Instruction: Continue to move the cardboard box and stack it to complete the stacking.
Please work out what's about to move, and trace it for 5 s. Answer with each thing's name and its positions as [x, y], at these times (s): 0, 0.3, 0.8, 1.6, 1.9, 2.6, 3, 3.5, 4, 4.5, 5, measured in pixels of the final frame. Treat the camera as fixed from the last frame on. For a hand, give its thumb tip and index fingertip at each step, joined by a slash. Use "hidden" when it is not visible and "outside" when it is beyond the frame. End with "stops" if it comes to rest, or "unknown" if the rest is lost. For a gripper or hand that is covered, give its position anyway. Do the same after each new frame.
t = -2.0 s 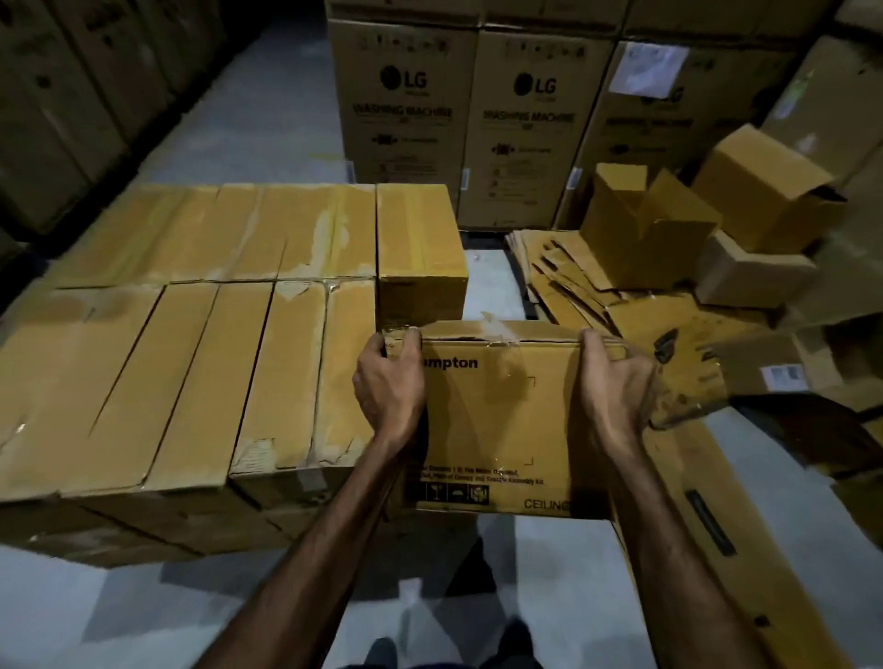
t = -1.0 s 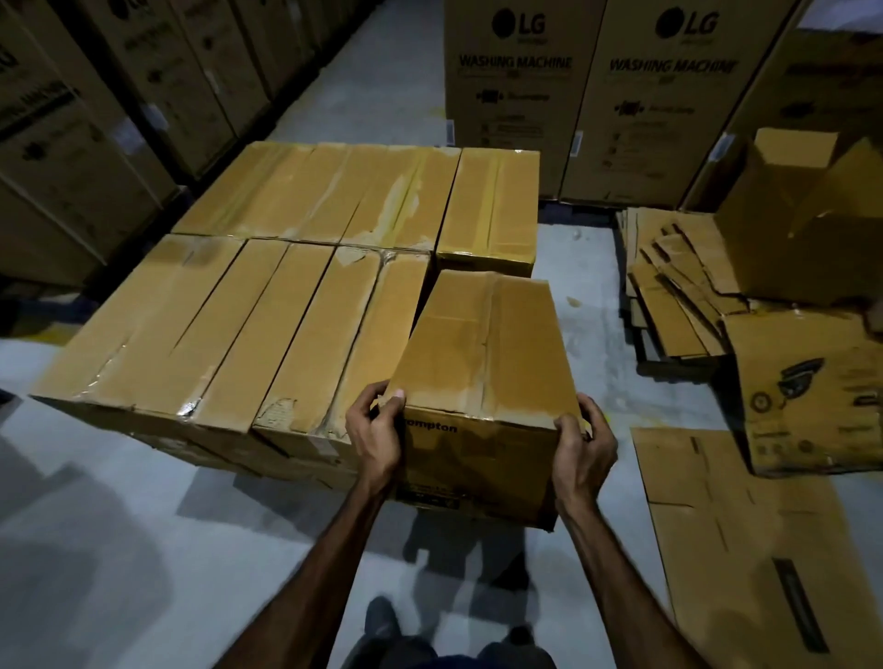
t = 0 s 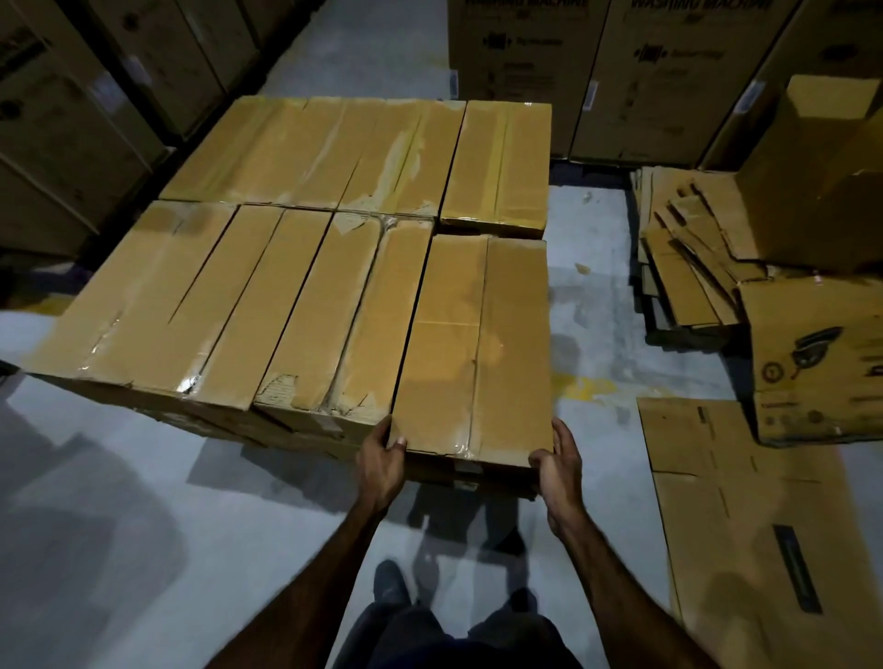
brown Crompton cardboard box: [476, 352] [474, 344] [475, 335] [473, 331] [474, 328] [474, 327] [473, 328] [474, 330] [474, 345] [471, 353] [470, 355]
left hand: [404, 439]/[390, 418] [402, 435]/[402, 417] [394, 438]/[387, 415] [396, 441]/[387, 424] [397, 444]/[389, 424] [400, 443]/[391, 423] [399, 449]/[384, 428] [434, 469]/[447, 462] [414, 444]/[445, 449] stops
right hand: [534, 460]/[551, 420] [531, 455]/[543, 415] [529, 448]/[537, 410] [528, 446]/[534, 409] [528, 443]/[527, 407] [524, 441]/[525, 410] [529, 445]/[520, 413] [547, 439]/[529, 442] [535, 441]/[519, 448] [532, 439]/[517, 448] [533, 437]/[514, 442]

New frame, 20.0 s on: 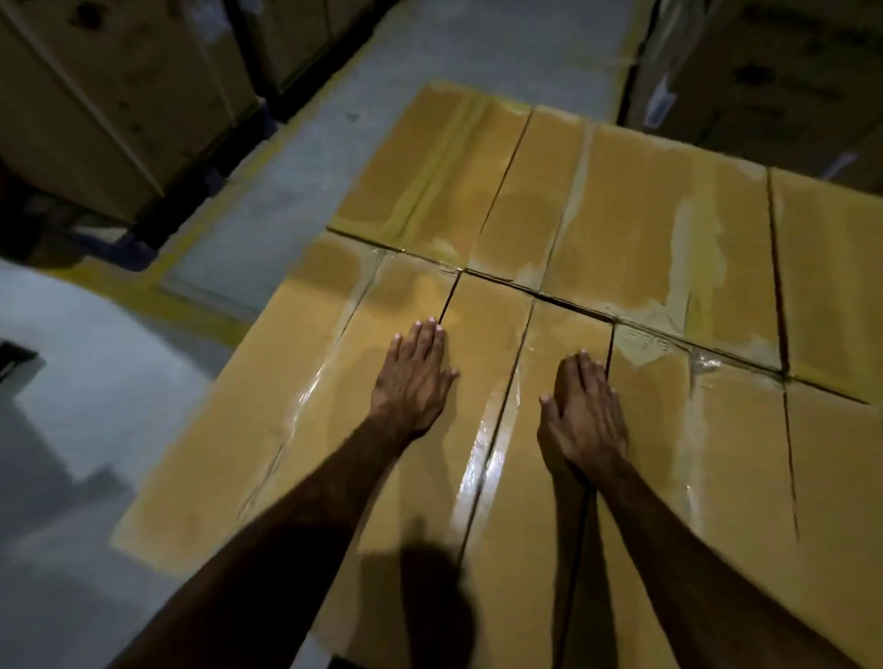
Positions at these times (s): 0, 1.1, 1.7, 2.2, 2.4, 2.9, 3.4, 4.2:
left hand: [453, 367]/[436, 329] [481, 279]/[479, 246] [567, 314]/[569, 276] [601, 318]/[606, 290] [600, 317]/[605, 289] [638, 333]/[637, 301] [689, 338]/[675, 299] [669, 326]/[674, 296]
right hand: [547, 397]/[574, 358] [486, 278]/[497, 251] [596, 308]/[610, 290] [615, 313]/[627, 289] [614, 313]/[623, 291] [657, 314]/[661, 290] [773, 352]/[789, 334] [773, 353]/[785, 332]

